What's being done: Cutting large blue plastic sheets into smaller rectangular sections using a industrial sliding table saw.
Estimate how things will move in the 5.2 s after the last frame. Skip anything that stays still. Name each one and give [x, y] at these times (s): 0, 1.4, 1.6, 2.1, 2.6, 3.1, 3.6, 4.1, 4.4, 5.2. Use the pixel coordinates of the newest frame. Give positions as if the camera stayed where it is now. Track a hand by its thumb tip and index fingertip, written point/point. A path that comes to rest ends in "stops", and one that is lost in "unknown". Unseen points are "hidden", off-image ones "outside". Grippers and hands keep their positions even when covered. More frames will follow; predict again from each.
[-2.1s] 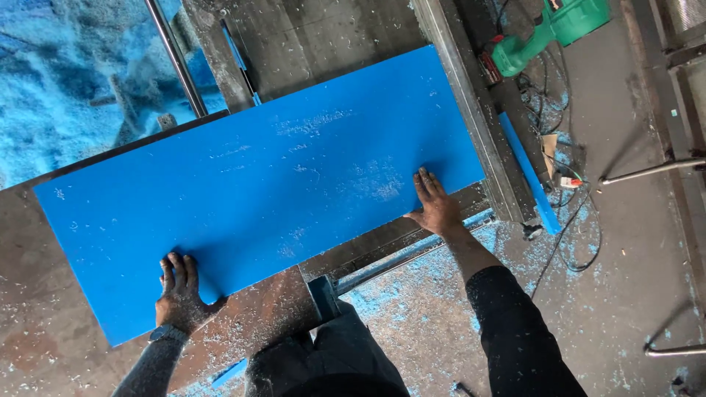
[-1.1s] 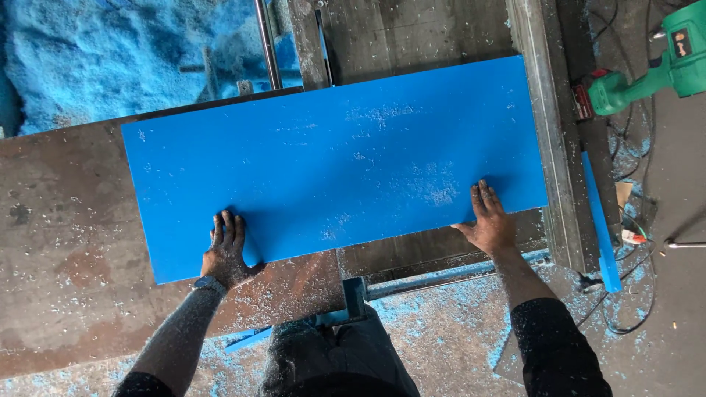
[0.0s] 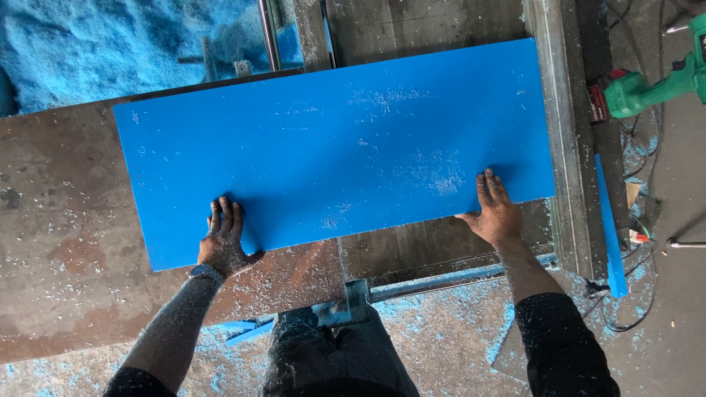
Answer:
blue plastic sheet: [340, 152] [328, 139] [328, 145] [328, 136] [326, 134] [327, 128] [326, 120] [317, 120] [315, 117] [316, 105]
left hand: [262, 250]/[233, 204] [259, 240]/[229, 190] [260, 247]/[226, 197] [261, 248]/[223, 200] [261, 247]/[221, 198] [261, 244]/[220, 195] [257, 233]/[220, 182] [260, 237]/[213, 190] [258, 238]/[212, 192] [259, 229]/[212, 179]
right hand: [457, 216]/[481, 175] [459, 207]/[483, 165] [457, 202]/[480, 161] [457, 192]/[478, 146] [455, 187]/[477, 143] [456, 183]/[477, 136] [457, 183]/[481, 136] [453, 166]/[472, 118] [453, 161]/[472, 111] [458, 155]/[480, 103]

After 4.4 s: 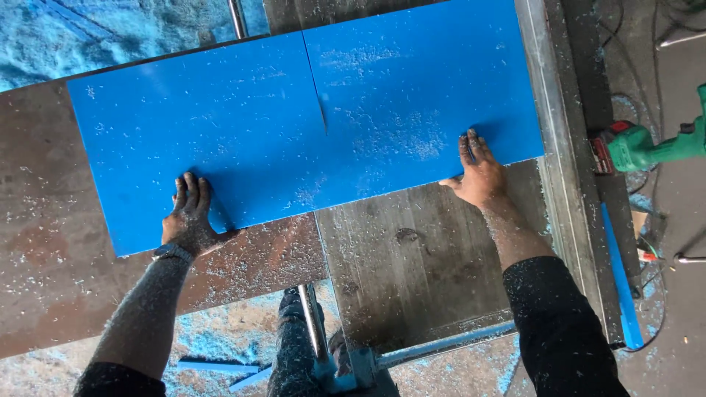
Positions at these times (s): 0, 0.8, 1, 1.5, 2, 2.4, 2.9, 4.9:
blue plastic sheet: [309, 121] [311, 110] [317, 105] [318, 99] [315, 100] [314, 103] [194, 105] [163, 30]
blue plastic rectangular panel: hidden hidden hidden hidden hidden hidden [433, 92] [487, 14]
left hand: [238, 233]/[198, 181] [239, 223]/[200, 167] [239, 212]/[204, 151] [236, 204]/[198, 141] [234, 210]/[189, 150] [235, 210]/[190, 153] [228, 202]/[182, 141] [224, 123]/[172, 71]
right hand: [441, 183]/[464, 135] [447, 177]/[473, 129] [453, 179]/[481, 132] [449, 176]/[479, 128] [444, 161]/[469, 111] [442, 159]/[465, 107] [446, 153]/[466, 103] [291, 298]/[293, 293]

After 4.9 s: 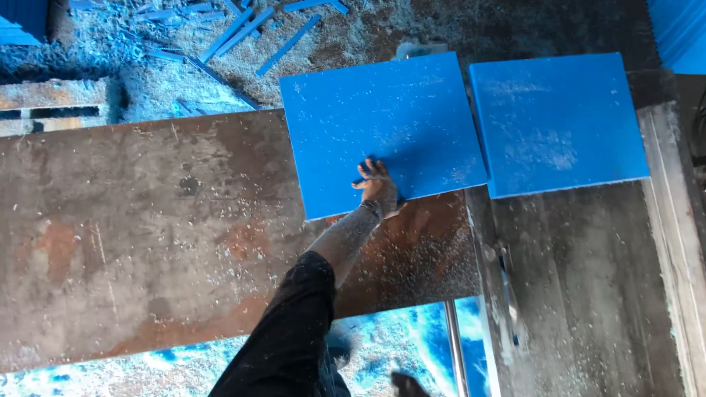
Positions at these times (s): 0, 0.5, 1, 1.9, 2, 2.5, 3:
blue plastic sheet: [383, 135] [388, 182] [392, 249] [572, 366] outside outside outside
left hand: [406, 204]/[378, 162] [302, 116]/[296, 118] [287, 236]/[285, 260] [540, 340]/[512, 305] [557, 367]/[524, 333] outside/[524, 391] outside
right hand: [413, 375]/[409, 370] [361, 320]/[361, 325] [447, 314]/[428, 321] outside outside outside outside

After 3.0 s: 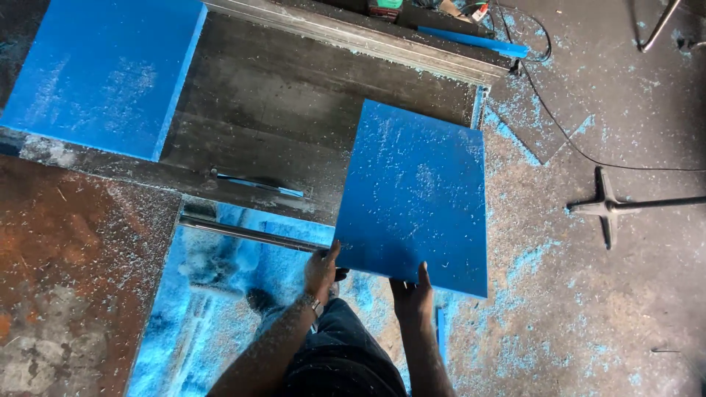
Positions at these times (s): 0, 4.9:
blue plastic sheet: [415, 195] [408, 154]
left hand: [337, 243]/[339, 253] outside

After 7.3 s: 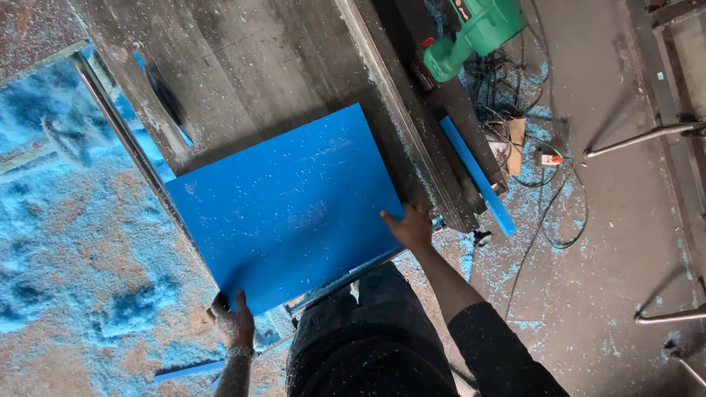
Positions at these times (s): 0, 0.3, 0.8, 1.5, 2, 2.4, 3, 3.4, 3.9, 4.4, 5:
blue plastic sheet: [287, 207] [300, 216] [292, 212] [325, 202] [324, 189] [325, 196] [312, 201] [308, 195] [301, 197] [301, 193] [301, 187]
left hand: [240, 291]/[223, 293] [239, 295]/[225, 300] [238, 291]/[231, 296] [249, 266]/[226, 271] [250, 263]/[225, 266] [253, 268]/[224, 265] [338, 276]/[306, 234] [339, 269]/[307, 228] [339, 271]/[303, 228] [338, 267]/[302, 225] [336, 263]/[302, 222]
right hand: [384, 215]/[400, 204] [359, 122]/[383, 101] [439, 218]/[457, 230] [408, 225]/[406, 247] [399, 220]/[400, 233] [400, 230]/[413, 243] [365, 261]/[357, 220] [366, 253]/[360, 209] [364, 251]/[356, 208] [364, 251]/[356, 205] [363, 247]/[355, 202]

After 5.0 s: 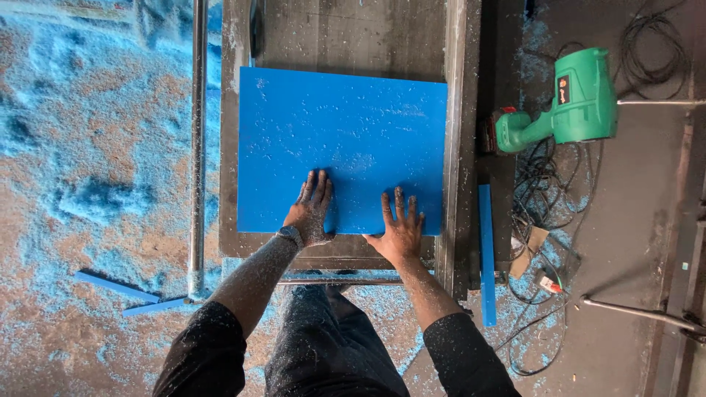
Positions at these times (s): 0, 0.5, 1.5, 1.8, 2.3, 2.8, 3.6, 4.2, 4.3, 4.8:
blue plastic sheet: [341, 152] [347, 149] [343, 138] [339, 137] [338, 129] [338, 127] [340, 124] [338, 121] stops
left hand: [333, 235]/[327, 180] [333, 231]/[327, 176] [334, 223]/[326, 167] [332, 223]/[323, 165] [333, 219]/[321, 160] [334, 215]/[322, 157] [335, 215]/[324, 156] [333, 213]/[323, 151] [333, 211]/[322, 151] [332, 207]/[321, 149]
right hand: [365, 237]/[385, 193] [365, 232]/[386, 188] [365, 223]/[385, 180] [364, 221]/[383, 177] [364, 216]/[382, 171] [364, 214]/[383, 169] [365, 213]/[384, 167] [364, 210]/[384, 163] stops

